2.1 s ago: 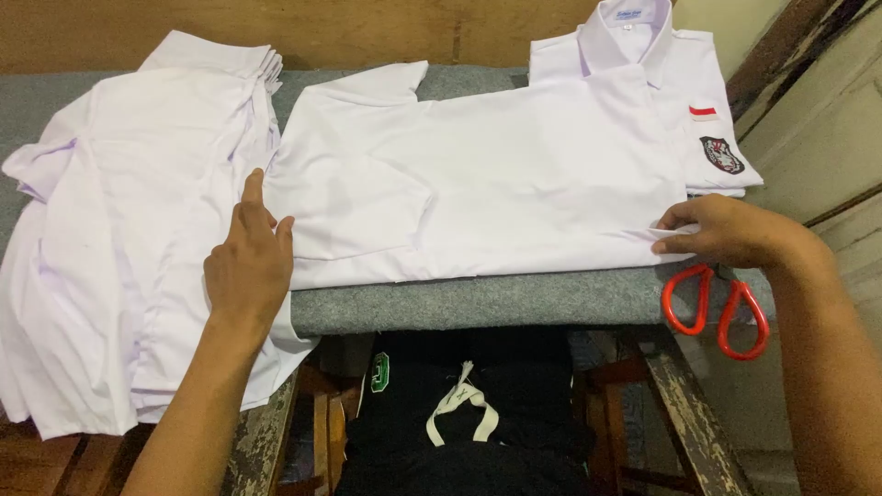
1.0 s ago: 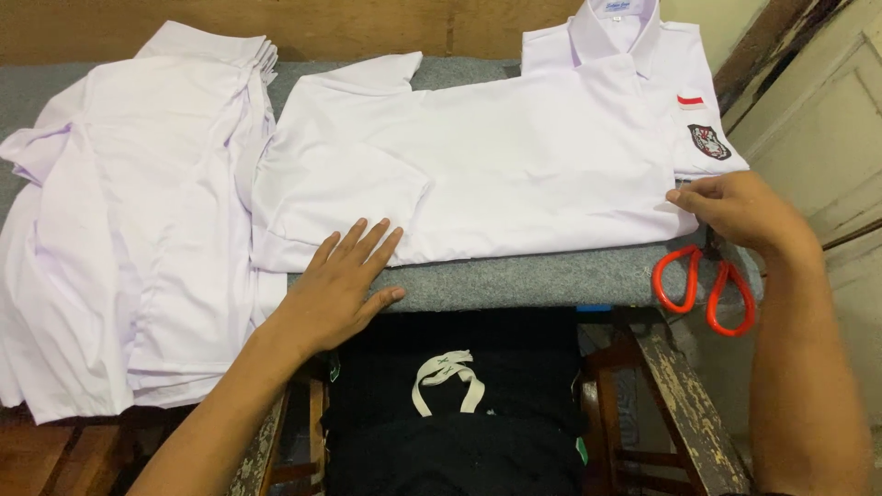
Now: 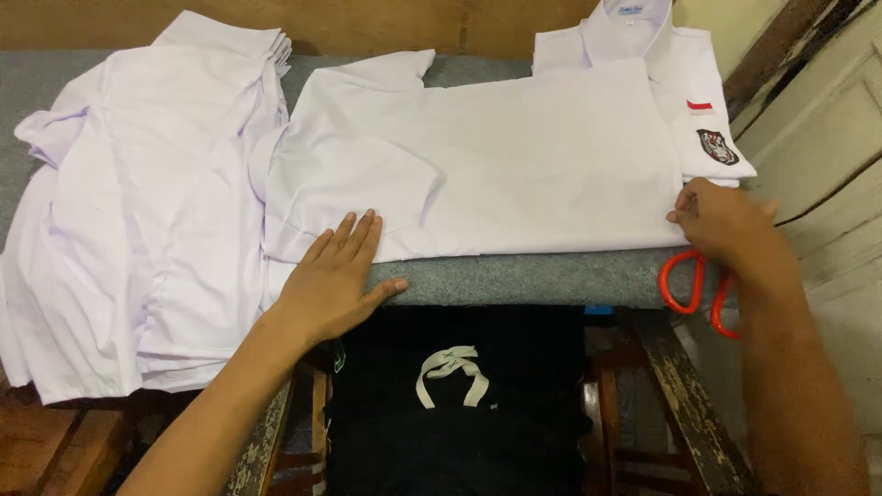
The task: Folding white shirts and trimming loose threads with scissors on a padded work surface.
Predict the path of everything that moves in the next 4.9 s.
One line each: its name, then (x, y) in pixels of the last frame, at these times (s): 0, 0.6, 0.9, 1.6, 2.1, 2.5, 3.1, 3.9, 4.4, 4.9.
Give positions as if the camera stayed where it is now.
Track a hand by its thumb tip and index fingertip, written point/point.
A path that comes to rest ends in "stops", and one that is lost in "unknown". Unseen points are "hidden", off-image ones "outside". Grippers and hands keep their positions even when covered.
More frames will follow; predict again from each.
red-handled scissors: (700, 276) (700, 276) (700, 276) (700, 276) (700, 276) (700, 276) (700, 276) (731, 291) (735, 306) (736, 285)
left hand: (404, 281)/(379, 218) (440, 303)/(424, 240) (402, 278)/(367, 225) (352, 278)/(299, 229) (398, 247)/(387, 192) (460, 265)/(444, 212) (427, 284)/(396, 225) (381, 270)/(352, 215) stops
right hand: (677, 216)/(684, 217) (521, 275)/(531, 232) (569, 242)/(585, 216) (588, 237)/(607, 212) (585, 245)/(606, 207) (492, 270)/(505, 214) (592, 249)/(615, 223) (671, 278)/(724, 246) (706, 269)/(718, 227) (712, 234)/(722, 237)

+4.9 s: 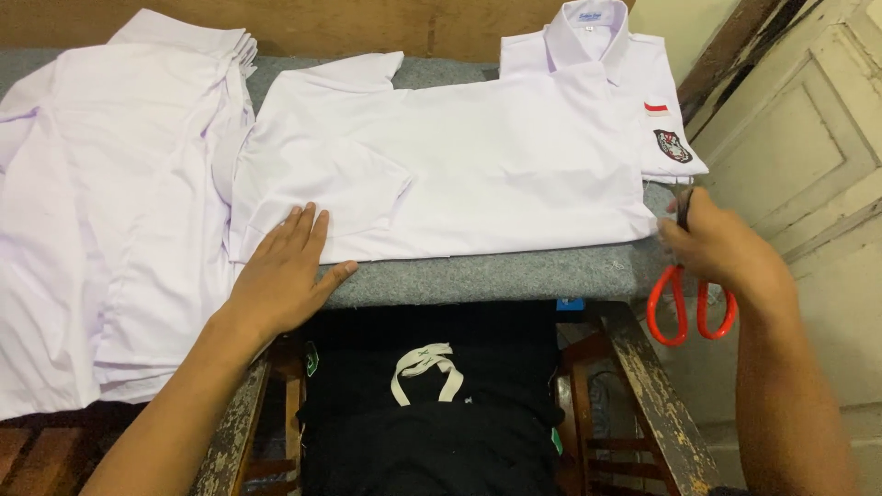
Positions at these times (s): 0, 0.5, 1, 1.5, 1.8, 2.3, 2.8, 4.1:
white short-sleeved shirt: (444, 169) (444, 169) (444, 169) (444, 169) (444, 169) (444, 169) (466, 177) (459, 181)
red-handled scissors: (688, 269) (624, 249) (616, 184) (505, 14) outside (459, 30) stops
left hand: (352, 264)/(323, 212) (351, 265)/(323, 212) (352, 264)/(324, 212) (356, 261)/(326, 209) (356, 265)/(326, 206) (358, 271)/(328, 206) (357, 200)/(342, 157) (363, 205)/(340, 153)
right hand: (666, 223)/(676, 226) (605, 202)/(614, 196) (594, 123)/(595, 105) outside outside outside (360, 244)/(349, 184) unknown

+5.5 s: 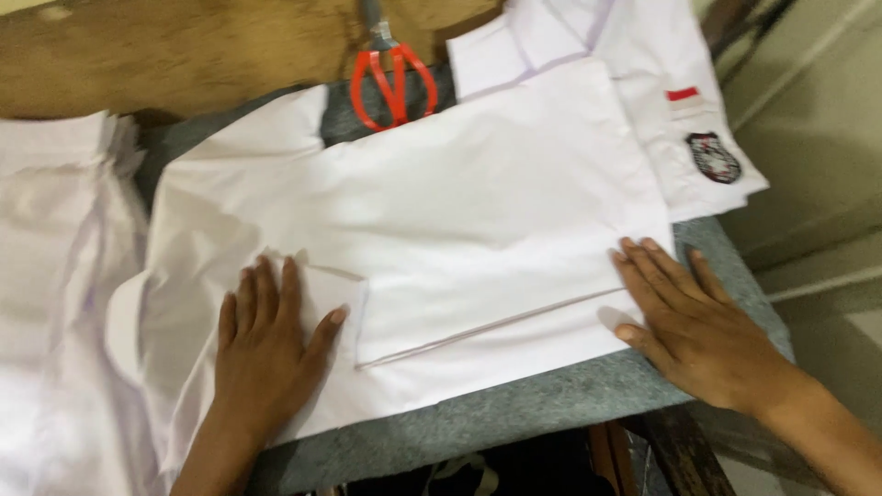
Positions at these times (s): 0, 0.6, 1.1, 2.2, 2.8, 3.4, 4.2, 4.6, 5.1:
white short-sleeved shirt: (420, 255) (436, 251) (442, 249) (442, 274) (440, 273) (430, 275) (442, 276) stops
left hand: (338, 310)/(288, 257) (329, 308)/(291, 238) (180, 148)/(178, 134) (177, 256)/(153, 266) (203, 211)/(188, 152) (206, 278)/(210, 258) (328, 325)/(335, 291) (300, 349)/(306, 329) (169, 253)/(188, 203)
right hand: (619, 330)/(613, 253) (616, 256)/(610, 197) (564, 83)/(554, 49) (598, 139)/(601, 129) (534, 155)/(527, 140) (470, 204)/(458, 185) (382, 287)/(380, 264) (382, 277)/(396, 275) (378, 218)/(367, 195)

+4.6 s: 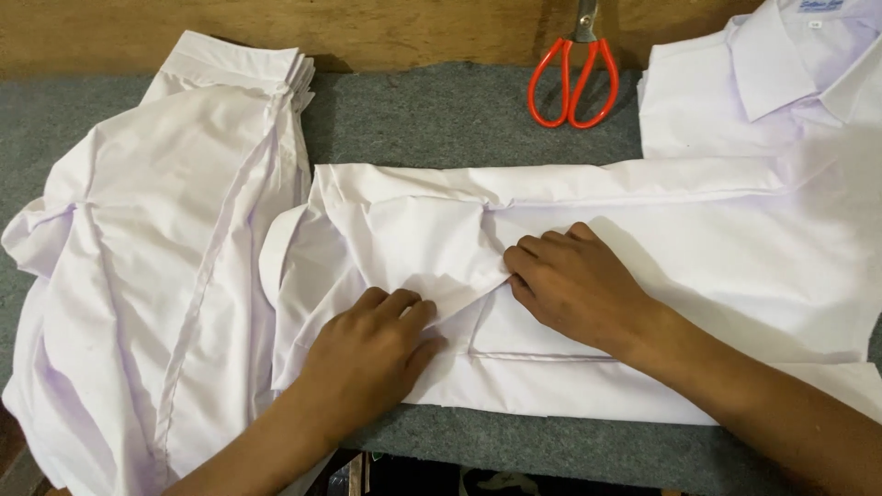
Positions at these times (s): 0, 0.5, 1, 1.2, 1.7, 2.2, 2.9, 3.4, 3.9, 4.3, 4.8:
left hand: (420, 325)/(427, 307) (328, 199)/(353, 157) (377, 190)/(386, 176) (437, 210)/(442, 202) (418, 195)/(423, 192) (425, 193)/(432, 186) (325, 194)/(352, 141) (318, 174)/(347, 164) (309, 184)/(321, 195) (312, 190)/(326, 202) (407, 237)/(418, 219)
right hand: (513, 278)/(525, 281) (524, 218)/(517, 192) (530, 221)/(529, 210) (536, 183)/(536, 164) (565, 118)/(558, 102) (566, 119)/(561, 108) (576, 199)/(562, 161) (641, 176)/(639, 175) (795, 145)/(777, 144) (845, 176)/(821, 171) (837, 154)/(831, 135)

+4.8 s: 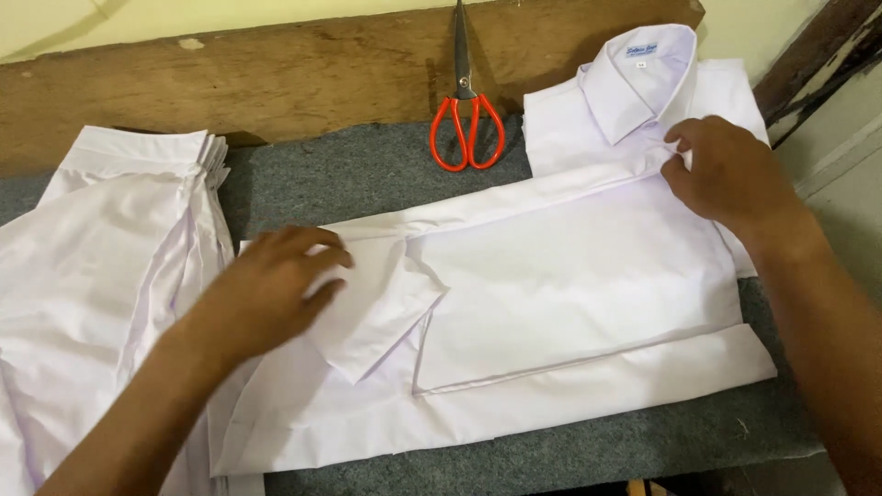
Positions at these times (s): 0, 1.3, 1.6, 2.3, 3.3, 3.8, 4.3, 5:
white short-sleeved shirt: (489, 310) (449, 302) (446, 298) (448, 296) (453, 298) stops
left hand: (336, 286)/(345, 267) (597, 171)/(590, 174) (612, 186)/(597, 161) (603, 172)/(609, 165) (584, 155)/(590, 147) (589, 140)/(579, 145) (509, 191)/(520, 178) (514, 222)/(505, 204)
right hand: (675, 159)/(669, 145) (677, 160)/(666, 164) (681, 160)/(669, 165) (666, 158)/(668, 156) (672, 149)/(671, 131) (666, 129)/(669, 123) (678, 161)/(663, 149) (674, 179)/(655, 170)

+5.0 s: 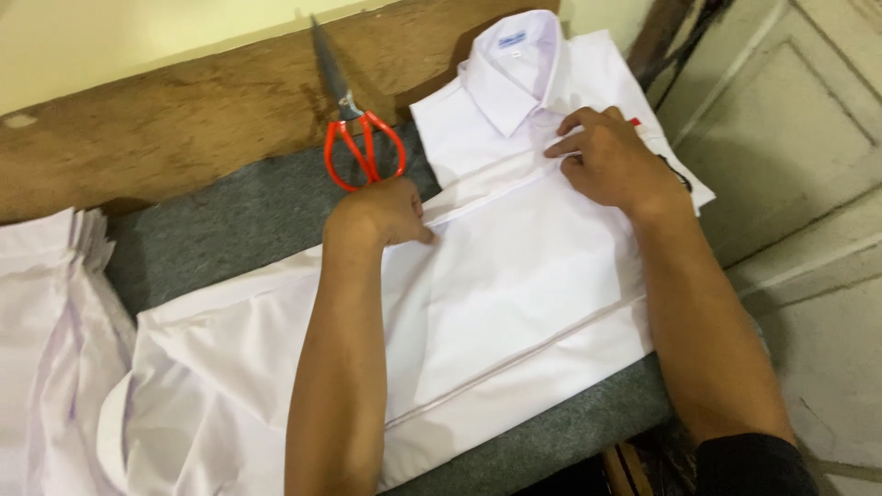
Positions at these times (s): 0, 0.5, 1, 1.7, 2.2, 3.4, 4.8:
white short-sleeved shirt: (393, 331) (429, 334) (426, 338) (435, 332) (414, 339) (402, 347) (416, 329)
left hand: (428, 242)/(418, 223) (249, 305)/(239, 262) (293, 425)/(293, 414) (163, 351)/(140, 306) (152, 346)/(170, 306) (383, 362)/(352, 295) (134, 328)/(171, 312)
right hand: (572, 162)/(555, 156) (531, 171)/(502, 155) (385, 285)/(335, 286) (389, 277)/(369, 250) (480, 233)/(486, 179) (542, 276)/(543, 215) (397, 416)/(358, 371)

